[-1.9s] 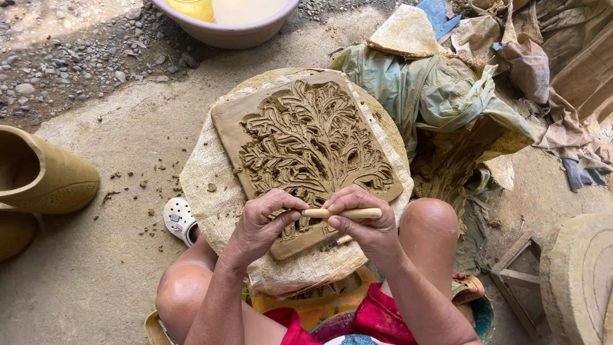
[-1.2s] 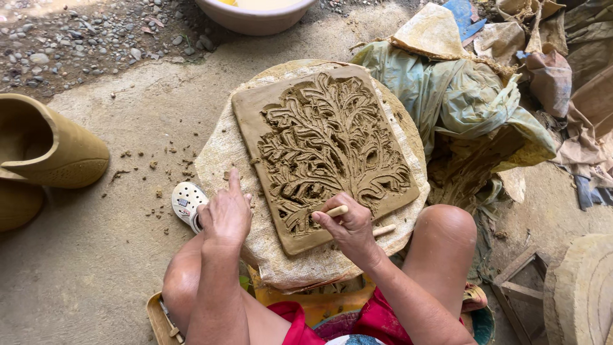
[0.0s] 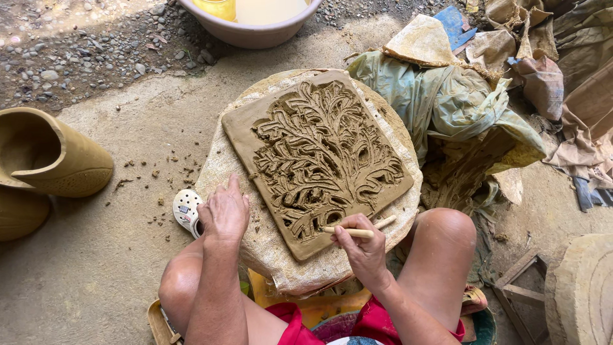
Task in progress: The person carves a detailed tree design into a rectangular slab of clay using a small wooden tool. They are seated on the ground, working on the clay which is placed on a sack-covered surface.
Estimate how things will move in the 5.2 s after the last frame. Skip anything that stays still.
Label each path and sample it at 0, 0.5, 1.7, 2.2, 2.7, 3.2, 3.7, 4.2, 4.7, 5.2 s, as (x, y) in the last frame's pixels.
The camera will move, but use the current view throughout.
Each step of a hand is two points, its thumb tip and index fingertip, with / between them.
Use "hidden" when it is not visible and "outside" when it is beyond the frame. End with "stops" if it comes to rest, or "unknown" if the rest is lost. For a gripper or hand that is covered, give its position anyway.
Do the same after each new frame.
wooden-handled carving tool: (347, 231) (338, 213) (336, 221) (339, 217) (336, 224) (337, 231) (361, 222) (356, 215) (376, 234) (344, 267)
left hand: (246, 198)/(231, 177) (240, 195)/(228, 184) (244, 196)/(235, 194) (247, 199)/(235, 193) (246, 196)/(235, 191) (246, 195)/(235, 192) (249, 174)/(247, 173) (322, 214)/(329, 207) (279, 198)/(284, 199) (257, 207)/(236, 213)
right hand: (338, 229)/(336, 231) (325, 208)/(332, 218) (326, 220)/(332, 221) (326, 213)/(334, 222) (325, 220)/(330, 224) (326, 227)/(333, 232) (351, 221)/(349, 223) (352, 220)/(350, 208) (372, 241)/(372, 235) (336, 261)/(339, 261)

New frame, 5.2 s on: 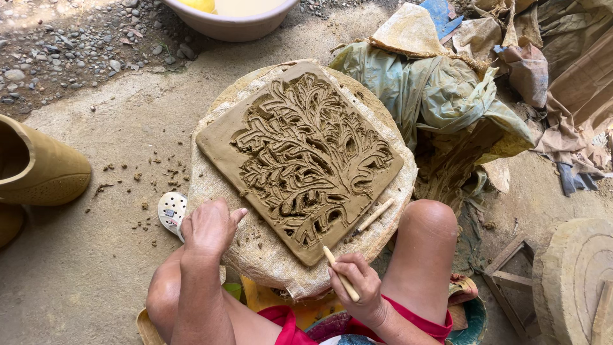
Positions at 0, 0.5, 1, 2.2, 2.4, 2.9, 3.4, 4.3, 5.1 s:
wooden-handled carving tool: (339, 271) (341, 229) (333, 224) (328, 233) (328, 236) (333, 242) (351, 240) (385, 289) (403, 292)
left hand: (246, 213)/(225, 220) (247, 213)/(226, 215) (249, 213)/(227, 212) (248, 212)/(227, 211) (248, 212)/(227, 211) (246, 209)/(226, 210) (308, 241)/(311, 224) (324, 296)/(319, 309) (325, 286)/(323, 300)
right hand: (330, 266)/(333, 266) (331, 221)/(337, 230) (324, 218)/(331, 228) (318, 227)/(328, 232) (319, 230)/(328, 234) (322, 239)/(330, 242) (341, 249)/(343, 244) (395, 277)/(388, 282) (400, 289)/(399, 287)

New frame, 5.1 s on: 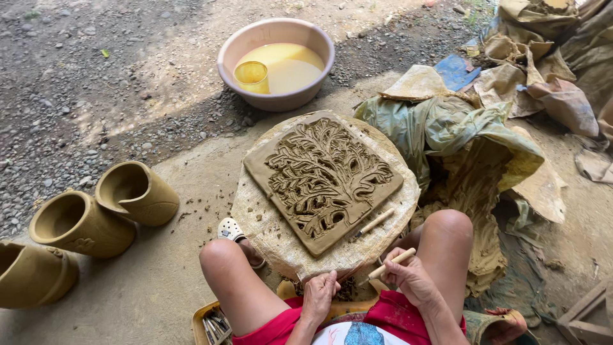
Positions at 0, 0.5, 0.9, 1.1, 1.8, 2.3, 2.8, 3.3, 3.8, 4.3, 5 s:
wooden-handled carving tool: (391, 264) (391, 225) (351, 197) (348, 192) (341, 196) (341, 201) stops
left hand: (334, 272)/(334, 287) (285, 258)/(283, 256) (238, 188)/(228, 181) (228, 197)/(221, 194) (233, 200)/(222, 190) (238, 214)/(223, 196) stops
right hand: (387, 260)/(388, 260) (388, 225)/(388, 219) (347, 198)/(351, 174) (345, 193)/(359, 162) (338, 197)/(341, 186) (338, 202)/(343, 195) (332, 205)/(339, 198) (330, 205)/(337, 200) (330, 207)/(335, 202) (336, 203)/(341, 196) (333, 203)/(339, 198)

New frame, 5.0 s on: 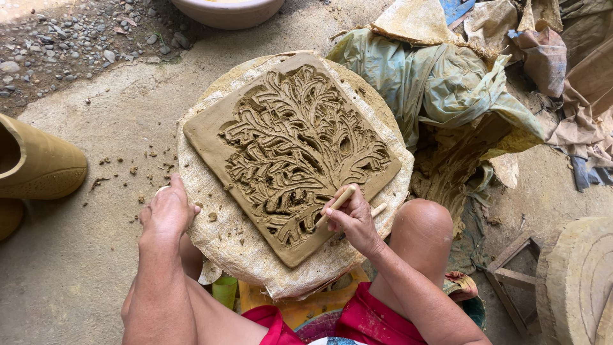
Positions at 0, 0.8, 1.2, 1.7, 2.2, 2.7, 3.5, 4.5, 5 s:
wooden-handled carving tool: (335, 206) (338, 199) (340, 201) (339, 197) (343, 214) (403, 239) (348, 253) (347, 255) (339, 265)
left hand: (202, 210)/(175, 178) (201, 210)/(174, 174) (201, 211)/(174, 176) (200, 211)/(175, 177) (296, 214)/(293, 200) (276, 208)/(283, 202) (219, 210)/(194, 194) (301, 239)/(300, 239) (280, 213)/(281, 215)
right hand: (329, 206)/(337, 199) (333, 200)/(336, 188) (337, 198)/(340, 187) (335, 199)/(338, 185) (335, 219)/(341, 211) (398, 243)/(403, 229) (337, 244)/(343, 246) (333, 247)/(341, 251) (327, 256)/(331, 260)

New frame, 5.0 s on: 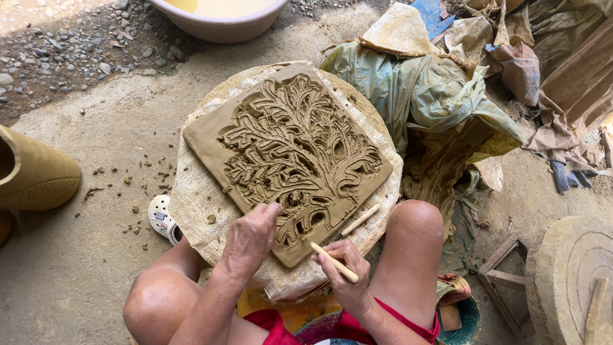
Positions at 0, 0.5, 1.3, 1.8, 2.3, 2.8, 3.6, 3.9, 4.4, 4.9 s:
wooden-handled carving tool: (333, 262) (348, 232) (334, 234) (332, 222) (344, 207) (335, 219) (326, 219) (327, 216) (328, 208) (331, 204)
left hand: (275, 214)/(276, 216) (305, 234)/(303, 232) (223, 216)/(192, 201) (224, 214)/(192, 201) (216, 214)/(192, 207) (300, 221)/(296, 219) (231, 206)/(205, 177) (230, 207)/(205, 181) (229, 208)/(205, 180) (229, 209)/(207, 185)
right hand: (322, 253)/(326, 257) (335, 241)/(341, 234) (323, 235)/(327, 235) (320, 227)/(324, 226) (331, 211)/(334, 210) (324, 226)/(323, 221) (313, 224)/(324, 222) (315, 221)/(323, 221) (319, 218)/(322, 214) (320, 213)/(326, 207)

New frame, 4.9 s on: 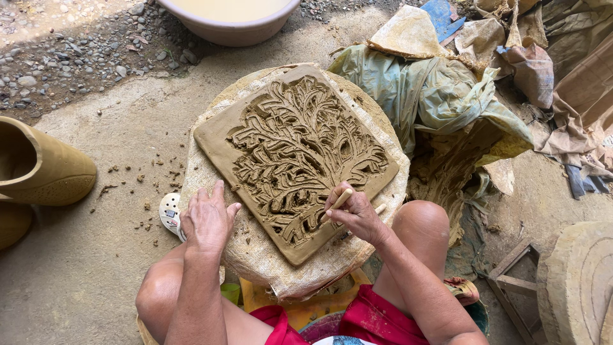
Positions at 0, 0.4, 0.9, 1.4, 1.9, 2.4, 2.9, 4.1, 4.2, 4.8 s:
wooden-handled carving tool: (338, 203) (358, 199) (363, 267) (447, 286) (379, 258) (356, 237) (344, 234) (349, 269) (344, 268) (364, 215)
left hand: (239, 207)/(218, 183) (263, 189)/(250, 204) (326, 272)/(321, 275) (344, 313)/(341, 303) (319, 329)/(312, 313) (204, 201)/(189, 171) (216, 204)/(201, 171) (221, 204)/(199, 175) (221, 206)/(200, 177) (318, 216)/(317, 209)
right hand: (327, 211)/(332, 206) (345, 202)/(346, 201) (356, 283)/(359, 279) (439, 286)/(437, 278) (361, 261)/(362, 254) (341, 236)/(343, 232) (328, 233)/(332, 233) (336, 259)/(342, 259) (330, 260)/(335, 259) (351, 221)/(354, 210)

